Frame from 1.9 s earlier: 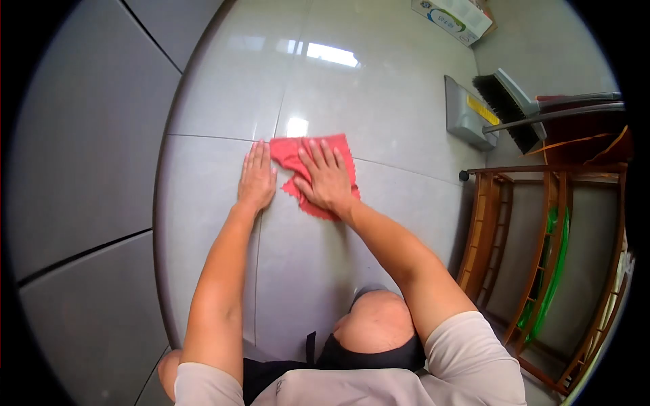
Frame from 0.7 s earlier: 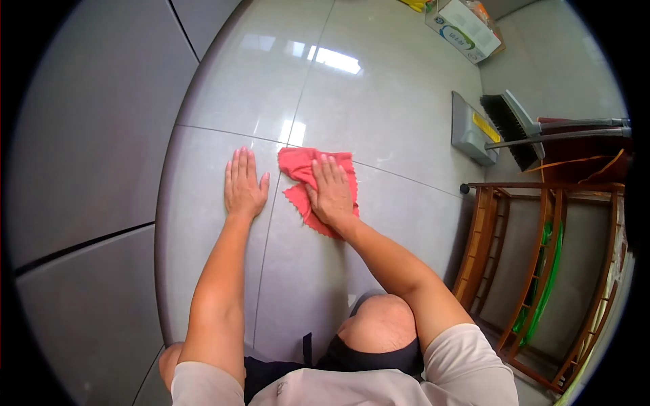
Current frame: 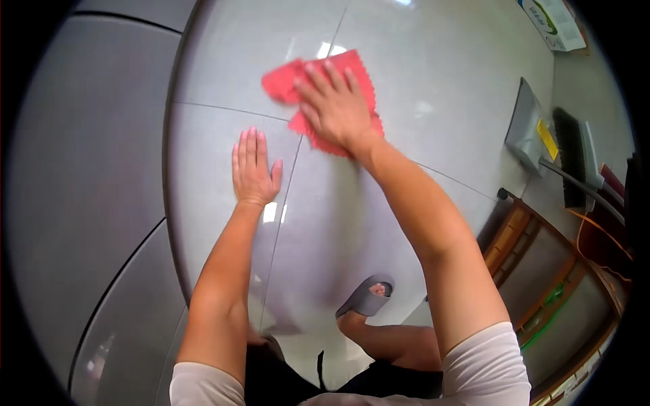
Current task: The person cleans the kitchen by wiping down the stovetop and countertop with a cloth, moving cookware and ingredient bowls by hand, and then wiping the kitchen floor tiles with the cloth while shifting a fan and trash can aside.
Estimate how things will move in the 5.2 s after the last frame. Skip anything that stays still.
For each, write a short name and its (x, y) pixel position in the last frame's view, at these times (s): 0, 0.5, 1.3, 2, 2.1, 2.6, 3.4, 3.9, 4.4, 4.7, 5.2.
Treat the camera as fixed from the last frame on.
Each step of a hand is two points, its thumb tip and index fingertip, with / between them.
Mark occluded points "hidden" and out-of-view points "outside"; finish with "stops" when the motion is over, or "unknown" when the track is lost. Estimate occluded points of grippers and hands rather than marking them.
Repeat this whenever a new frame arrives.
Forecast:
red cleaning cloth: (325, 100) (335, 142) (262, 224) (213, 138) (209, 158) (232, 239) (205, 197) (246, 273) (243, 243) (243, 248) (240, 251)
left hand: (277, 160)/(260, 132) (266, 161)/(258, 137) (213, 214)/(203, 198) (209, 215)/(199, 199) (206, 216)/(197, 200) (229, 242)/(222, 225) (208, 209)/(193, 190) (250, 286)/(240, 269) (257, 253)/(241, 235) (253, 262)/(239, 243) (258, 268)/(242, 249)
right hand: (304, 104)/(299, 80) (315, 133)/(325, 106) (247, 228)/(237, 210) (192, 146)/(184, 128) (193, 170)/(184, 153) (239, 252)/(229, 242) (208, 212)/(196, 193) (254, 289)/(245, 273) (248, 253)/(243, 241) (245, 261)/(244, 251) (244, 257)/(241, 246)

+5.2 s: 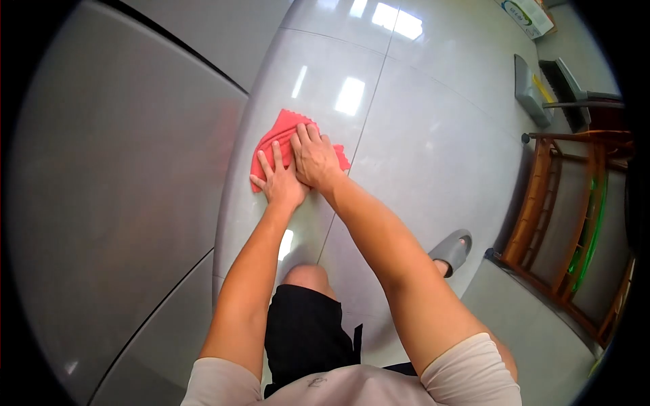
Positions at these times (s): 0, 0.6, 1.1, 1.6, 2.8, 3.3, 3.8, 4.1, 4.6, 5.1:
red cleaning cloth: (296, 150) (295, 159) (329, 77) (349, 160) (346, 120) (354, 136) (348, 82) (354, 58) (345, 93) (360, 102)
left hand: (308, 183)/(295, 155) (296, 185)/(289, 162) (335, 91)/(330, 71) (345, 186)/(351, 162) (344, 138)/(344, 116) (340, 155)/(352, 136) (351, 94)/(345, 74) (351, 69)/(349, 56) (338, 104)/(346, 89) (346, 112)/(360, 96)
right hand: (299, 156)/(301, 139) (298, 172)/(296, 149) (342, 81)/(335, 63) (363, 177)/(360, 155) (346, 126)/(351, 109) (347, 145)/(362, 132) (349, 82)/(350, 67) (351, 64)/(353, 52) (343, 99)/(356, 87) (351, 103)/(370, 94)

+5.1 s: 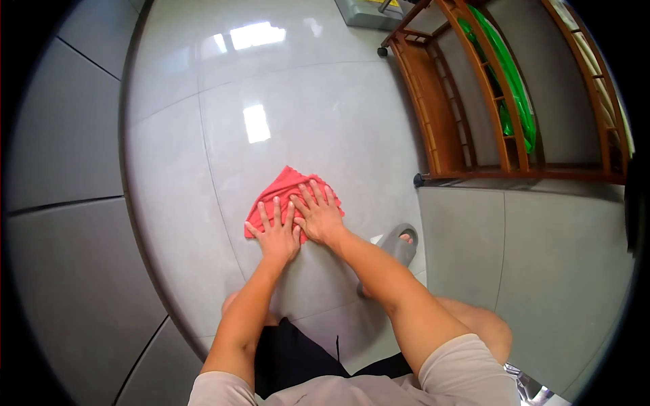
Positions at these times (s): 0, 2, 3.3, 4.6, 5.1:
red cleaning cloth: (292, 206) (328, 262) (369, 273) (377, 246) (362, 236)
left hand: (294, 223)/(286, 199) (342, 267)/(321, 262) (374, 276)/(366, 270) (386, 261)/(368, 239) (380, 258)/(364, 236)
right hand: (291, 215)/(290, 191) (335, 271)/(317, 251) (375, 282)/(372, 263) (383, 260)/(377, 222) (375, 250)/(368, 212)

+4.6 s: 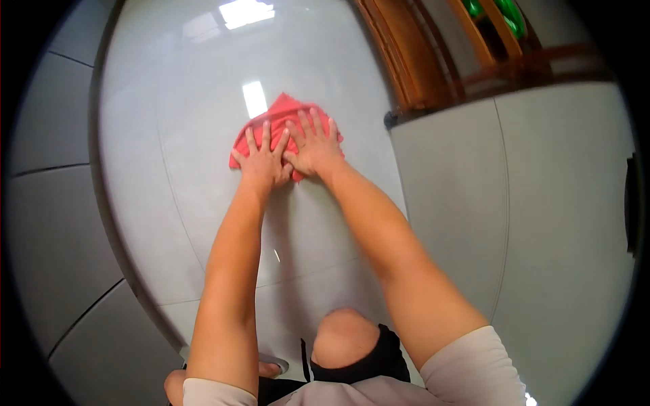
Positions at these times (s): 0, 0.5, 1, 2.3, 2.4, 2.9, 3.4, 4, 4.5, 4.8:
red cleaning cloth: (285, 136) (283, 132) (274, 167) (280, 174) (292, 167) (304, 159) (229, 182) (247, 139) (208, 179) (256, 148)
left hand: (288, 166)/(284, 132) (286, 163)/(284, 132) (277, 198)/(272, 164) (279, 207)/(284, 170) (288, 195)/(299, 160) (173, 214)/(164, 195) (177, 226)/(161, 214) unknown
right hand: (286, 153)/(291, 121) (286, 153)/(291, 123) (274, 186)/(277, 155) (277, 196)/(287, 162) (291, 186)/(303, 154) (290, 172)/(280, 153) (206, 197)/(209, 164) (227, 148)/(231, 119) (192, 198)/(182, 173) (233, 153)/(235, 125)

